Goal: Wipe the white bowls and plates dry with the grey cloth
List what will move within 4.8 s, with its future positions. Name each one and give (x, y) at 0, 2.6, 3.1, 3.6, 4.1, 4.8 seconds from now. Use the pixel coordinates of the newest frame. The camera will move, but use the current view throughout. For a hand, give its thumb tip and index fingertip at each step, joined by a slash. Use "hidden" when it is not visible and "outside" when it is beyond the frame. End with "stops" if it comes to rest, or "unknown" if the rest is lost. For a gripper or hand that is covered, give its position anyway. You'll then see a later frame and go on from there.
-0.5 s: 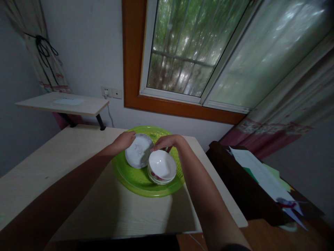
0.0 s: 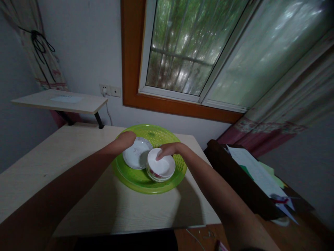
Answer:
stack of white bowls: (161, 165) (143, 146) (143, 146) (146, 143) stops
white plate: (137, 153) (142, 160) (142, 160) (145, 156) stops
right hand: (158, 162)/(158, 159) (152, 137)/(151, 144) (152, 151)/(154, 153) (157, 148)/(157, 148) (166, 155)/(166, 156) (161, 171)/(156, 170)

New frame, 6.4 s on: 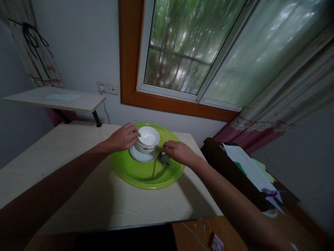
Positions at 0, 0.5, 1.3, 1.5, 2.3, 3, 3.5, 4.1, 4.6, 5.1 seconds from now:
pair of wooden chopsticks: (156, 162) (160, 139) (148, 130) (147, 128) (149, 130) (144, 123) (146, 125) (148, 138) (149, 126) (146, 128)
grey cloth: (165, 160) (165, 160) (164, 157) (165, 155) (163, 145) (147, 144) (163, 141) (156, 136) (160, 128) (151, 132)
left hand: (136, 139)/(140, 137) (156, 147)/(157, 146) (145, 133)/(143, 139) (145, 133)/(142, 138) (153, 140)/(153, 140) (151, 133)/(150, 133) (144, 129)/(146, 134) (153, 135)/(151, 143) (143, 126)/(144, 130) (145, 131)/(147, 130)
right hand: (165, 153)/(162, 152) (165, 135)/(164, 136) (168, 156)/(168, 156) (168, 153)/(169, 151) (163, 130)/(163, 125) (153, 144)/(155, 138) (165, 131)/(164, 135) (159, 128)/(159, 129) (162, 123)/(161, 124) (151, 133)/(150, 131)

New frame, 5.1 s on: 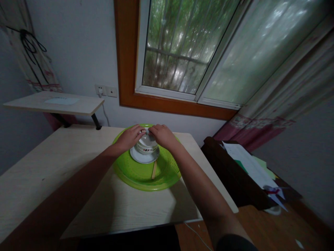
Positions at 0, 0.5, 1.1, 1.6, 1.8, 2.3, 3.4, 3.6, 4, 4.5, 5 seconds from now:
grey cloth: (150, 134) (149, 134) (155, 135) (150, 134) (157, 132) (148, 135) (150, 133) (147, 133) (160, 130) (174, 125) (148, 131)
left hand: (144, 133)/(146, 131) (143, 131)/(141, 133) (140, 131)/(140, 133) (139, 130)/(139, 131) (136, 128)/(136, 130) (143, 135)/(142, 135) (142, 133)/(142, 134) (142, 134)/(142, 134) (136, 128)/(136, 129) (134, 127)/(135, 129) (140, 132)/(139, 134)
right hand: (151, 134)/(150, 132) (150, 133)/(150, 132) (154, 134)/(154, 133) (151, 133)/(151, 130) (158, 131)/(157, 128) (148, 135)/(148, 134) (150, 134)/(149, 131) (147, 135)/(147, 132) (161, 129)/(161, 126) (177, 122)/(177, 121) (150, 133)/(150, 128)

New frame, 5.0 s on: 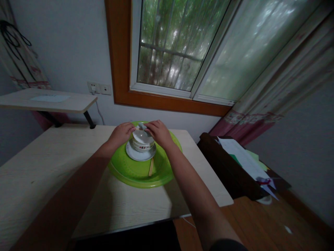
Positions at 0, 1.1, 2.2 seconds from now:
grey cloth: (144, 128) (144, 130) (167, 122)
right hand: (146, 130)/(145, 125) (145, 132)/(145, 129) (168, 121)/(168, 119)

